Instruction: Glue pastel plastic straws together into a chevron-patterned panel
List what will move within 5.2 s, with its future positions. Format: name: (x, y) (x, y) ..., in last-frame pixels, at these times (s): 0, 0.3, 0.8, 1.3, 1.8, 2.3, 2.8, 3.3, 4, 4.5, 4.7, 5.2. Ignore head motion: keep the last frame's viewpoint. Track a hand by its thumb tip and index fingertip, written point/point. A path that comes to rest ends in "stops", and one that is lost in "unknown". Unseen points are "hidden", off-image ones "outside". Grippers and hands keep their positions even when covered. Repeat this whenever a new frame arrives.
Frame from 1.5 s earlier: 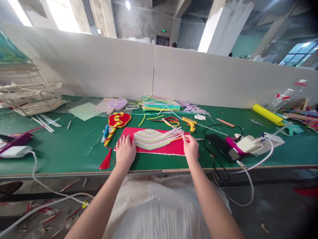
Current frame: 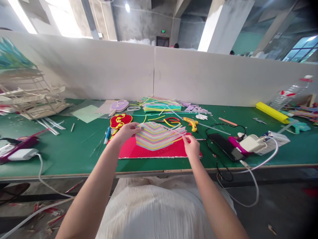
single pale pink straw: (178, 134) (179, 133) (181, 136) (167, 143) (170, 146) (172, 148) (165, 151) (164, 152) stops
left hand: (145, 129)/(142, 128) (146, 132)/(143, 131) (135, 136)/(137, 137) (140, 143)/(140, 144) (147, 149)/(147, 147) (127, 140)/(130, 147) (126, 141)/(130, 143) (126, 145)/(128, 144) (128, 145)/(129, 143) (144, 158)/(143, 146) (157, 171)/(152, 154) (157, 165)/(151, 152)
right hand: (184, 136)/(184, 138) (186, 135)/(185, 136) (181, 137)/(179, 136) (167, 144)/(165, 142) (165, 146)/(164, 146) (165, 150)/(165, 150) (162, 152)/(162, 154) (161, 152)/(161, 154) (162, 154)/(163, 158) (161, 154)/(162, 158) (161, 154)/(161, 158) (160, 153)/(160, 155)

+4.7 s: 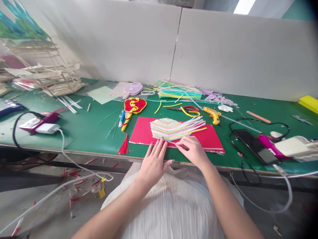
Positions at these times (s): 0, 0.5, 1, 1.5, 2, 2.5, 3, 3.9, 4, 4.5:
single pale pink straw: (180, 145) (180, 143) (184, 141) (184, 144) (184, 143) (185, 139) (185, 140) (183, 141) stops
left hand: (173, 160)/(168, 143) (173, 155)/(167, 140) (162, 138)/(158, 126) (159, 139)/(155, 127) (155, 126)/(154, 123) (159, 129)/(157, 120) (149, 125)/(154, 126) (160, 135)/(163, 126) (169, 148)/(171, 134) (171, 153)/(173, 137)
right hand: (178, 144)/(178, 148) (177, 143)/(176, 144) (177, 140)/(178, 142) (178, 144)/(179, 146) (179, 143)/(179, 144) (180, 138)/(181, 140) (180, 139)/(178, 141) (178, 140)/(177, 143) stops

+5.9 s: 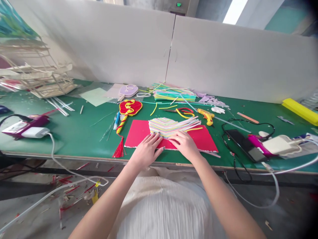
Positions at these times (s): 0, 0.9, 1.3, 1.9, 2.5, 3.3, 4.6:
single pale pink straw: (179, 143) (180, 140) (179, 137) (178, 135) stops
right hand: (171, 140)/(169, 140) (170, 139)/(167, 139) (169, 139)/(167, 139) (170, 137)/(167, 139) (171, 137)/(168, 138) (186, 133)/(184, 134) (171, 149)/(165, 139)

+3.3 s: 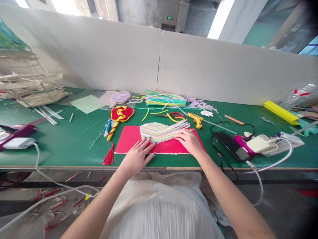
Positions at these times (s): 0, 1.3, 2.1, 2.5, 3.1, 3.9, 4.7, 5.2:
left hand: (154, 154)/(155, 144) (154, 155)/(156, 144) (151, 151)/(153, 143) (151, 152)/(153, 143) (154, 153)/(157, 143) (155, 136)/(156, 138) (155, 140)/(156, 140) (155, 141)/(156, 141)
right hand: (176, 137)/(174, 138) (161, 154)/(156, 144) (162, 153)/(156, 144) (162, 152)/(157, 143) (162, 152)/(157, 143) (162, 152)/(158, 143) (196, 125)/(195, 123) (195, 121)/(199, 120)

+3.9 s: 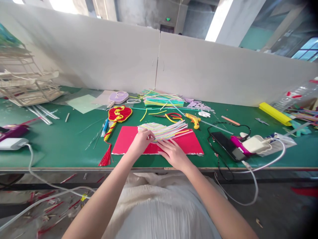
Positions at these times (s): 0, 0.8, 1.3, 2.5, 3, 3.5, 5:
yellow hot glue gun: (194, 119) (195, 118) (193, 118) (177, 137) (175, 136) (176, 131) (174, 134)
right hand: (160, 152)/(156, 144) (194, 125)/(193, 124) (193, 122)/(196, 121) (179, 145)/(183, 137) (178, 143)/(181, 135) (177, 138)/(180, 133) (178, 141)/(179, 134)

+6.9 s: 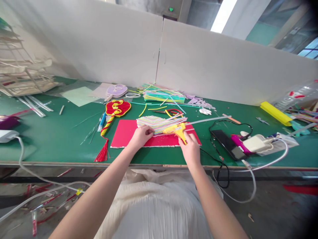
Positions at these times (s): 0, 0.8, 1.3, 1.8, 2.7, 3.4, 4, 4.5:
yellow hot glue gun: (177, 130) (181, 130) (182, 130) (184, 130) (187, 130) (191, 131) (198, 124) (197, 124)
right hand: (181, 138)/(182, 130) (185, 138)/(186, 131) (186, 138)/(187, 131) (187, 139)/(189, 131) (189, 139)/(191, 132) (192, 138)/(196, 133) (194, 128)/(202, 126) (168, 133)/(167, 132)

